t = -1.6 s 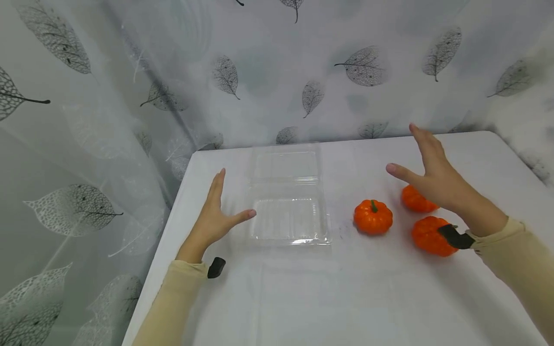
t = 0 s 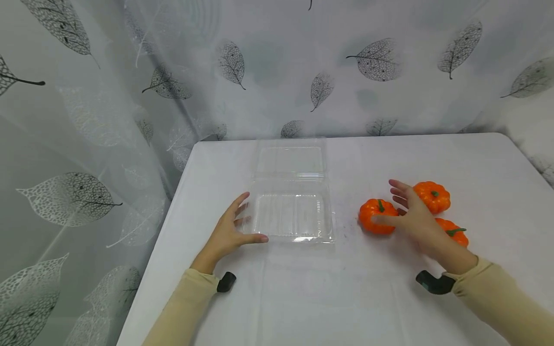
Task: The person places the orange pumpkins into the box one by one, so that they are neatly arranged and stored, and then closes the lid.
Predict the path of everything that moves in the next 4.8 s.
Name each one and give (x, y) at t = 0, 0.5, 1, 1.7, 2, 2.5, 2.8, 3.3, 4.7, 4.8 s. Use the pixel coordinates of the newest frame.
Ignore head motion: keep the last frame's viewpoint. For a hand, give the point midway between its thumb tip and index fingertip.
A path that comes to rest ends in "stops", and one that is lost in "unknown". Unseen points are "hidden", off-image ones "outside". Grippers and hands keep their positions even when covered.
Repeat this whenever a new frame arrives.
small orange pumpkin: (378, 216) (379, 217) (378, 216) (360, 205) (346, 196) (325, 184) (308, 174) (293, 170) (291, 205) (291, 207)
right hand: (384, 196) (380, 206) (381, 212) (363, 203) (351, 195) (331, 182) (317, 173) (302, 172) (298, 204) (298, 205)

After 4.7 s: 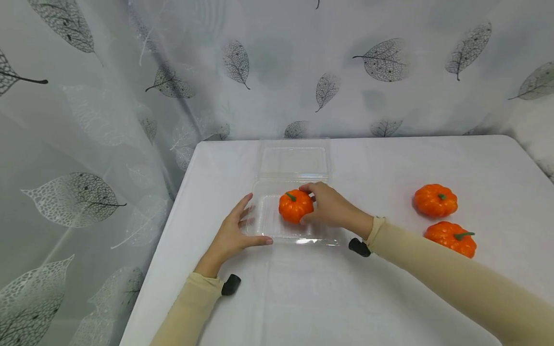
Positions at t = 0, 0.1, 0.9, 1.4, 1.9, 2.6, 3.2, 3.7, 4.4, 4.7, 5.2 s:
small orange pumpkin: (296, 207) (296, 208) (294, 212) (294, 213) (288, 211) (283, 207) stops
right hand: (303, 205) (303, 207) (304, 209) (312, 211) (306, 215) (305, 213) (354, 198) (411, 189) (464, 193) (469, 210) (467, 232)

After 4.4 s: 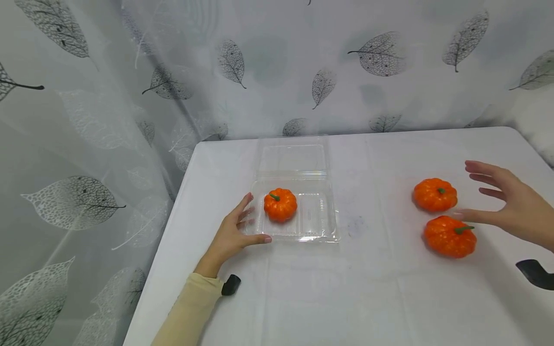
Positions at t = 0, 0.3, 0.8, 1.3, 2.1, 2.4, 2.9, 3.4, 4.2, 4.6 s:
small orange pumpkin: (449, 236) (449, 236) (449, 236) (449, 236) (440, 234) (423, 230) (391, 228) (350, 221) (318, 185) (314, 184)
right hand: (461, 187) (467, 205) (466, 226) (458, 236) (443, 233) (429, 229) (395, 223) (358, 218) (328, 185) (326, 183)

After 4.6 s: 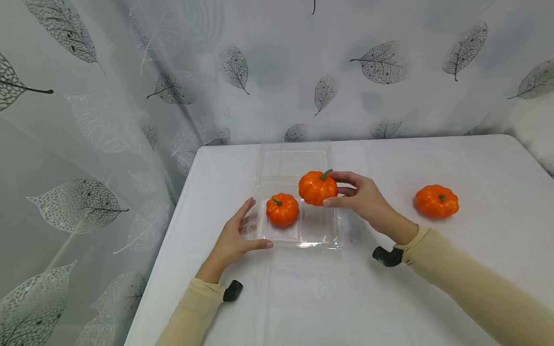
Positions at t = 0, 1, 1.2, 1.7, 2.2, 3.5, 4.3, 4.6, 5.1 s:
small orange pumpkin: (318, 188) (313, 202) stops
right hand: (329, 188) (319, 203) (319, 204) (317, 206) (321, 206) (323, 206) (387, 191) (418, 183) (440, 187)

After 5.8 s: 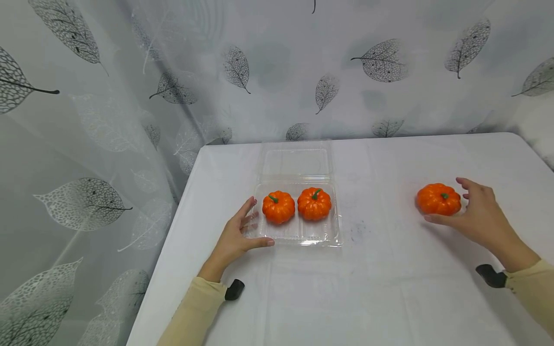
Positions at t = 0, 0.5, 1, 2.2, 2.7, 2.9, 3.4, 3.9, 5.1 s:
small orange pumpkin: (439, 200) (439, 200) (434, 201) (383, 210) (365, 212) (358, 208) (341, 203) (321, 213) (304, 224)
right hand: (446, 197) (442, 201) (438, 202) (391, 208) (378, 209) (373, 206) (355, 203) (333, 211) (315, 222)

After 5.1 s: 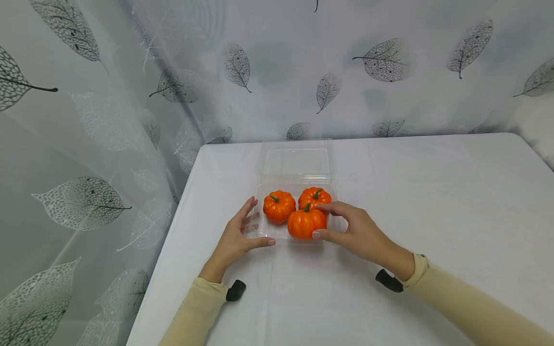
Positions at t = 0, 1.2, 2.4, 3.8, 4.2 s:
right hand: (317, 222) (311, 227) (308, 229) (322, 190) (325, 150)

